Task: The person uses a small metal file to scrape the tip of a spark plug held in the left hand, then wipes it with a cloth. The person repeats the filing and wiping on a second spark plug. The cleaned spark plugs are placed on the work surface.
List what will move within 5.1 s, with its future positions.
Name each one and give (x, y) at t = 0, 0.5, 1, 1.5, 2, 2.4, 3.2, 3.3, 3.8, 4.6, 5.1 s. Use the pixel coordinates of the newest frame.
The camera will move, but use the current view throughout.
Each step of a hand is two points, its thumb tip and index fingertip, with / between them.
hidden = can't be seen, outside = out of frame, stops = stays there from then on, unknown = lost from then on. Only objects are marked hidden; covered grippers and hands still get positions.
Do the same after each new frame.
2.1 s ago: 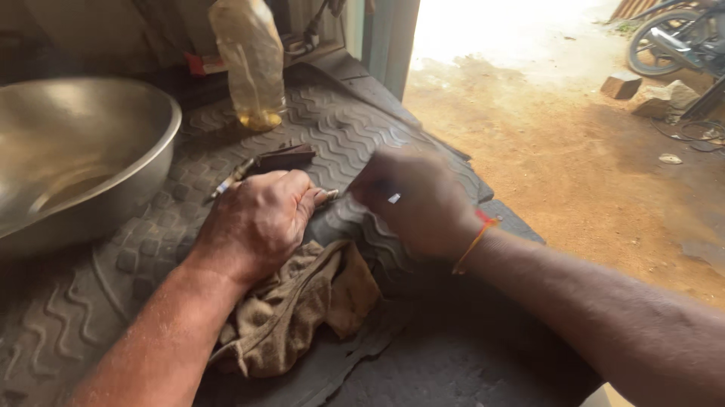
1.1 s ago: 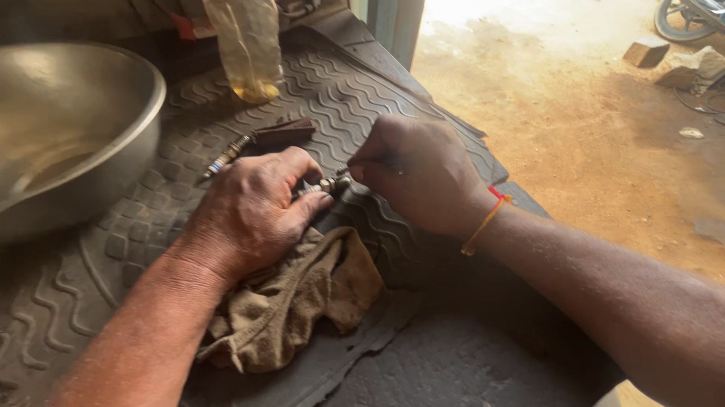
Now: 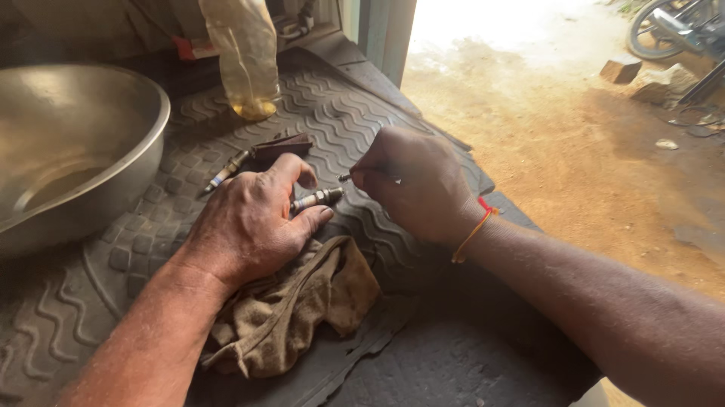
small dark metal file: (365, 172) (361, 177) (358, 215) (356, 176) (358, 180) (361, 184) (361, 184) (362, 183) (365, 188) stops
left hand: (324, 209)/(307, 179) (324, 189)/(305, 195) (317, 182)/(298, 196) (321, 209)/(302, 185) (322, 190)/(303, 194) (321, 181)/(302, 195) (318, 202)/(297, 189) (315, 197)/(294, 190) (316, 186)/(293, 196) (316, 199)/(293, 193) (315, 184)/(293, 200)
right hand: (359, 178)/(369, 170) (349, 184)/(354, 175) (349, 218)/(355, 211) (348, 182)/(361, 173) (346, 190)/(355, 180) (345, 193)/(355, 180) (345, 191)/(350, 179) (345, 192)/(348, 180) stops

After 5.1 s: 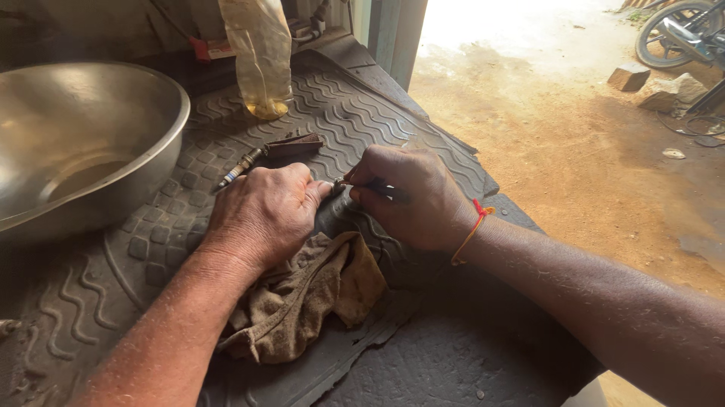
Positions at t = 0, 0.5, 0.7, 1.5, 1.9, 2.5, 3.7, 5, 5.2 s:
small dark metal file: (374, 188) (375, 186) (378, 186) (373, 192) (369, 168) (367, 175) (369, 172) (375, 170) (367, 181)
white and metal spark plug: (332, 187) (322, 192) (322, 192) (335, 186) (341, 200) (339, 212) (337, 204) (340, 198) (337, 196)
brown cloth rag: (304, 297) (304, 297) (304, 297) (304, 297) (304, 297) (304, 297) (153, 332) (91, 325) (91, 325)
left hand: (327, 182)/(305, 197) (335, 197)/(304, 201) (325, 198)/(303, 184) (330, 172)/(319, 194) (336, 183)/(321, 210) (339, 197)/(319, 170) (107, 287)/(121, 265) (345, 205)/(337, 192) (342, 201)/(333, 194)
right hand: (353, 194)/(357, 182) (356, 196)/(359, 183) (355, 194)/(358, 181) (360, 195)/(366, 187) (370, 171)/(380, 166) (369, 175)/(383, 168) (372, 171)/(381, 166) (378, 170)/(378, 168) (370, 177)/(373, 172)

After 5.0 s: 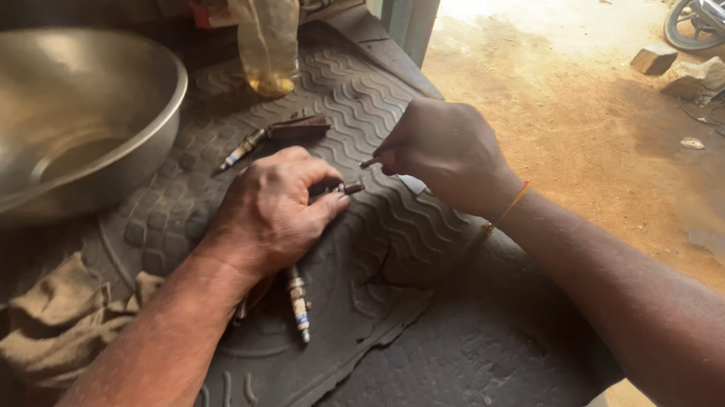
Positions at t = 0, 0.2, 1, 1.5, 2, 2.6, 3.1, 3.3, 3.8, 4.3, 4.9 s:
small dark metal file: (378, 159) (366, 173) (376, 188) (367, 211) (383, 187) (383, 167) (389, 195) (380, 217) (386, 164) (392, 198) (396, 175)
left hand: (344, 198)/(335, 182) (341, 193)/(331, 185) (337, 188)/(328, 192) (331, 186)/(329, 186) (327, 184)/(315, 181) (331, 178)/(313, 186) (331, 183)/(314, 185) (331, 175)/(312, 187) (336, 174)/(321, 186) (330, 168)/(315, 184) (329, 165)/(315, 186)
right hand: (381, 159)/(381, 157) (373, 168)/(376, 162) (374, 188)/(383, 178) (363, 210)/(364, 202) (359, 189)/(365, 179) (376, 172)/(381, 164) (362, 194)/(369, 183) (364, 209)/(369, 202) (373, 169)/(383, 161) (367, 195)/(374, 184) (376, 179)/(388, 174)

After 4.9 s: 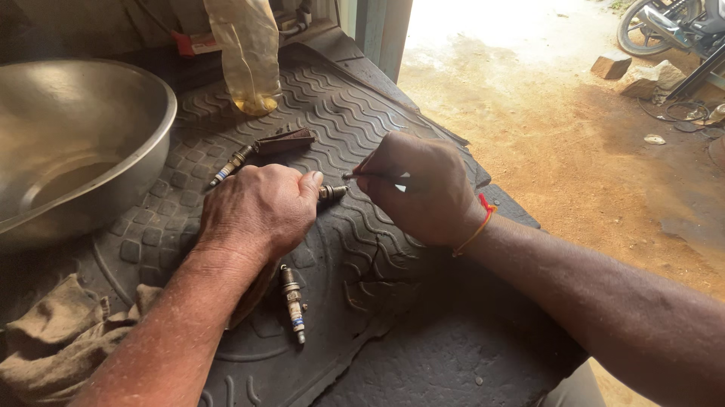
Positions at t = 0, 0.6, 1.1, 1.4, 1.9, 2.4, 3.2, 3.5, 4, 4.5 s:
small dark metal file: (373, 176) (359, 228) (367, 190) (344, 233) (339, 231) (339, 231) (339, 231) (339, 231) (339, 231) hidden
white and metal spark plug: (324, 193) (323, 196) (313, 182) (268, 119) (259, 138) (281, 149) (295, 165) (297, 162) hidden hidden
brown cloth rag: (66, 339) (66, 339) (66, 339) (66, 339) (130, 353) (352, 160) (362, 176) (359, 176) (329, 195) (346, 202)
left hand: (315, 175)/(303, 195) (312, 175)/(292, 195) (302, 161)/(289, 198) (242, 107)/(256, 155) (232, 125)/(236, 159) (260, 144)/(264, 147) (286, 157)/(298, 167) (284, 153)/(298, 170) (292, 147)/(310, 187) (323, 153)/(321, 173)
right hand: (357, 184)/(368, 178) (357, 229)/(361, 224) (350, 194)/(353, 182) (353, 211)/(320, 212) (189, 373)/(167, 348) (359, 151)/(377, 155) (372, 106)/(379, 123) (359, 114)/(352, 113) (315, 186)/(310, 164) (331, 138)/(331, 150)

